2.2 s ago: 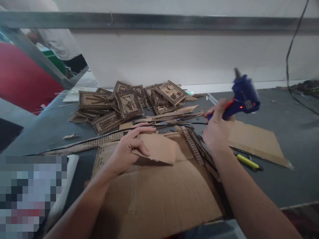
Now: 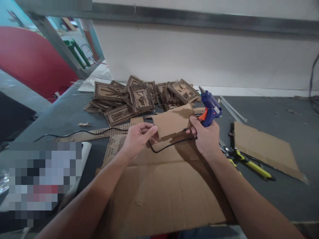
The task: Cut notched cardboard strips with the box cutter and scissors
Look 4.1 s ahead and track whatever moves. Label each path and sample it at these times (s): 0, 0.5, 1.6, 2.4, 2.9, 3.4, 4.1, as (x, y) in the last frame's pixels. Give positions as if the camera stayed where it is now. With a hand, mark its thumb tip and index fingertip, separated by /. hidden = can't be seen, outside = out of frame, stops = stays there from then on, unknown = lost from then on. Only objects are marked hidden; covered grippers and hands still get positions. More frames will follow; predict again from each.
blue hot glue gun: (210, 106) (209, 107) (208, 108) (211, 106) (179, 124) (183, 125) (188, 126)
small plain cardboard rectangle: (173, 122) (172, 125) (171, 130) (162, 118) (156, 115) (158, 118) (164, 117)
bunch of notched cardboard strips: (209, 148) (209, 148) (209, 148) (209, 148) (209, 148) (220, 146) (234, 143)
left hand: (161, 127)/(158, 132) (157, 126)/(153, 114) (164, 140)/(165, 130) (153, 120)/(152, 121) (152, 119)/(150, 121) (153, 121)/(150, 120) (159, 125)/(151, 125)
right hand: (190, 115)/(198, 121) (190, 116)/(199, 122) (191, 116)/(197, 121) (194, 113)/(204, 118) (171, 129)/(176, 136) unknown

